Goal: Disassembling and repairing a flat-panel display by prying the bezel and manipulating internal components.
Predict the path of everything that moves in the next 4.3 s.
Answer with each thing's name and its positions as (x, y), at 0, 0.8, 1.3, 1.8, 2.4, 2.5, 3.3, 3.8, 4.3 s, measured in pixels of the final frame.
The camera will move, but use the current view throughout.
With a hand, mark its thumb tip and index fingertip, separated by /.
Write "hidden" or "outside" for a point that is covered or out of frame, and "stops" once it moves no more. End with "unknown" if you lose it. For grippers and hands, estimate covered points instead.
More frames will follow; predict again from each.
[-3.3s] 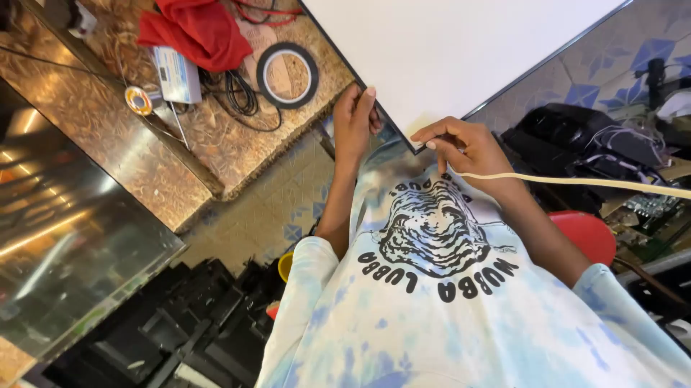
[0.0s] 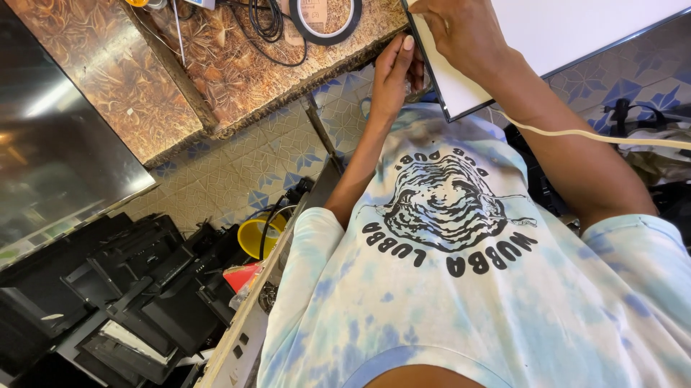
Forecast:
left hand: (411, 41)/(420, 59) (410, 17)/(412, 25) (408, 23)/(408, 42) (400, 29)/(405, 53) (398, 35)/(403, 58) (398, 35)/(403, 58) (440, 65)/(424, 85) (450, 84)/(434, 102) (457, 91)/(437, 108)
right hand: (425, 11)/(416, 10) (430, 42)/(424, 49) (441, 60)/(431, 67) (448, 82)/(438, 90) (455, 104)/(445, 115) (457, 107)/(446, 118) (472, 109)/(464, 112) (460, 129)/(454, 123) (473, 123)/(470, 111)

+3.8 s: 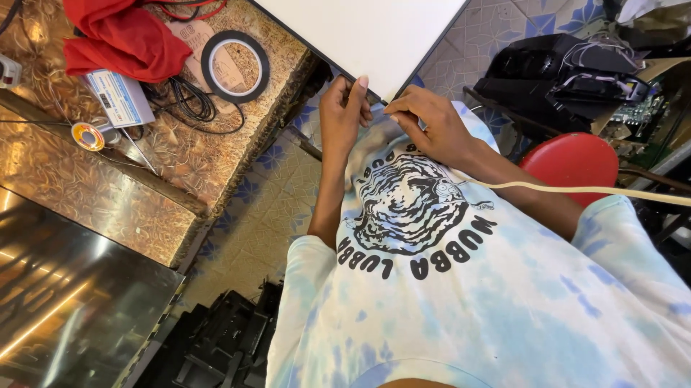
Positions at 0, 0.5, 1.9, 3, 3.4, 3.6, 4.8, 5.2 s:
left hand: (363, 80)/(361, 102) (374, 82)/(368, 104) (387, 97)/(379, 105) stops
right hand: (394, 113)/(386, 111) (401, 103)/(393, 94) (400, 86)/(401, 91) (403, 93)/(399, 95) stops

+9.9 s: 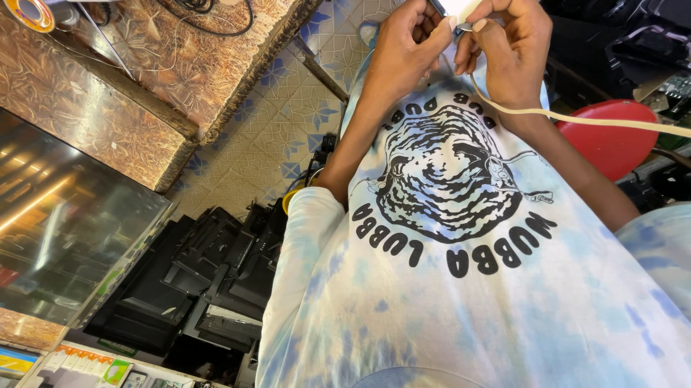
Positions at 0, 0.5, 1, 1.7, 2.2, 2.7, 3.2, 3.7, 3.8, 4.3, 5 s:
small metal scalpel blade: (464, 27) (465, 27) (463, 24) outside outside outside outside outside outside outside outside
left hand: (449, 21)/(443, 34) (448, 22)/(442, 36) (445, 19)/(439, 32) outside outside outside outside outside outside outside outside
right hand: (479, 19)/(471, 16) (479, 19)/(472, 16) (474, 16)/(469, 15) outside unknown

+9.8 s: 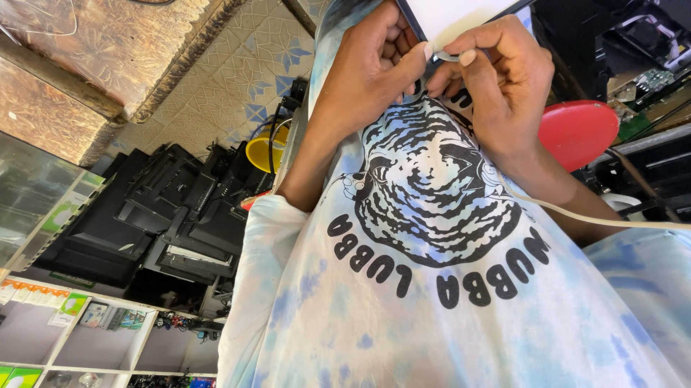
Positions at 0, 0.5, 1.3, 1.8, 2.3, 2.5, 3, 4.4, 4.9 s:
small metal scalpel blade: (446, 57) (443, 55) (430, 55) (416, 61) (404, 62) (406, 62) (406, 63) (411, 60) (423, 59)
left hand: (430, 45)/(426, 42) (422, 50)/(411, 55) (412, 62)/(412, 65) (380, 68)/(376, 64) (374, 72)/(374, 67) (377, 72)/(378, 67) (379, 71)/(379, 67) (390, 66)/(388, 65) (386, 64)/(386, 63)
right hand: (466, 45)/(453, 47) (462, 49)/(444, 45) (441, 56)/(435, 43) (424, 56)/(427, 52) (413, 56)/(415, 52) (414, 55)/(416, 54) (416, 58)/(417, 54) (425, 55)/(421, 42) (421, 58)/(421, 51)

